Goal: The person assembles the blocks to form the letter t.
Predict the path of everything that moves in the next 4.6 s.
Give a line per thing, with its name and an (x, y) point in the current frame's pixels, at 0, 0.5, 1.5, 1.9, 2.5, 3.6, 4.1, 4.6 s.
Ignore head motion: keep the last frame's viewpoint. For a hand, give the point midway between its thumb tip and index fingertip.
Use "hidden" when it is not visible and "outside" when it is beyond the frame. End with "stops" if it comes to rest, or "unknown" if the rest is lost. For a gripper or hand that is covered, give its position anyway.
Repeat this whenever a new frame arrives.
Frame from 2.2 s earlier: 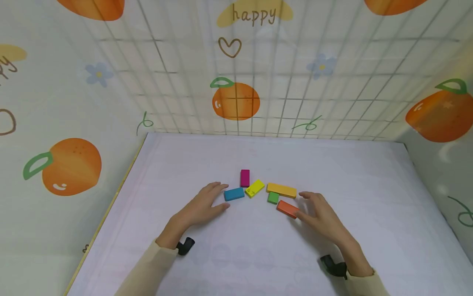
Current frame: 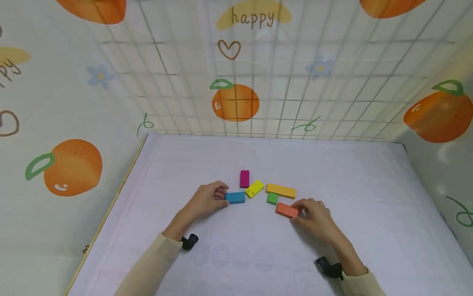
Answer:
blue block: (235, 197) (236, 206) (237, 215) stops
red-orange block: (287, 210) (285, 213) (273, 215) (268, 216) (262, 217) (257, 217) stops
left hand: (228, 196) (227, 205) (227, 215) stops
right hand: (291, 213) (289, 215) (277, 217) (272, 217) (266, 218) (262, 219) stops

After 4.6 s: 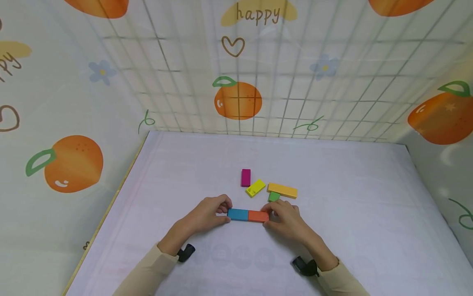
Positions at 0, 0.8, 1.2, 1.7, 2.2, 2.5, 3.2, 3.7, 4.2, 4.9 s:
bright yellow block: (256, 188) (256, 188) (256, 188) (256, 188) (255, 188) (255, 188) (252, 190) (250, 194) (248, 199) (248, 201)
right hand: (262, 218) (264, 208) (262, 190) (255, 188) (254, 190) (254, 190) (251, 190) (249, 195) (248, 199) (248, 201)

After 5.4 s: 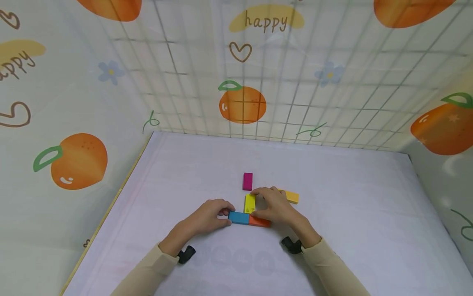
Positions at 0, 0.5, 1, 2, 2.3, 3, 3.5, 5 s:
long yellow-orange block: (291, 197) (291, 197) (291, 197) (285, 194) (285, 194) (286, 203) (277, 220) (259, 248)
right hand: (249, 204) (250, 204) (267, 194) (282, 195) (282, 194) (283, 201) (273, 218) (262, 255)

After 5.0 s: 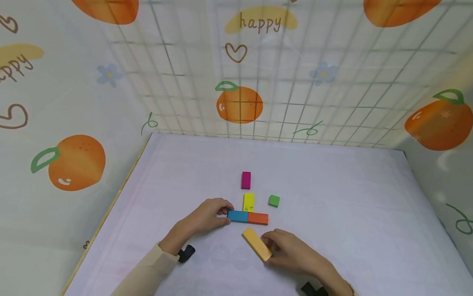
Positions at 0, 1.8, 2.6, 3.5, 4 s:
long yellow-orange block: (257, 245) (245, 240) stops
right hand: (261, 252) (249, 256) (254, 246) (262, 192) (267, 201)

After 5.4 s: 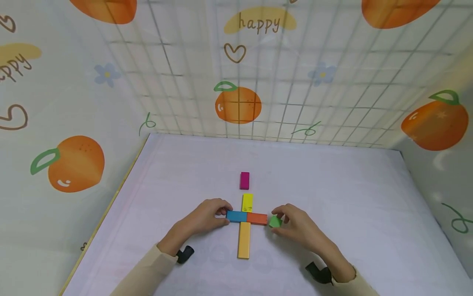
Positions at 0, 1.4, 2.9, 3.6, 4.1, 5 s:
small green block: (275, 222) (255, 262) (252, 262) stops
right hand: (270, 223) (250, 257) (245, 253) (263, 200) (256, 178) (243, 176)

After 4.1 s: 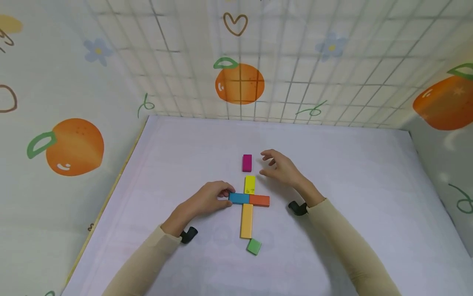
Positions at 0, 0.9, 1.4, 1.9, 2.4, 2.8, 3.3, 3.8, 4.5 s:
magenta block: (247, 163) (248, 164) (248, 165) (253, 163) (271, 176) (279, 200) (276, 231) (276, 248) (273, 251)
right hand: (259, 163) (245, 161) (248, 163) (252, 164) (271, 178) (280, 201) (276, 234) (275, 250) (272, 253)

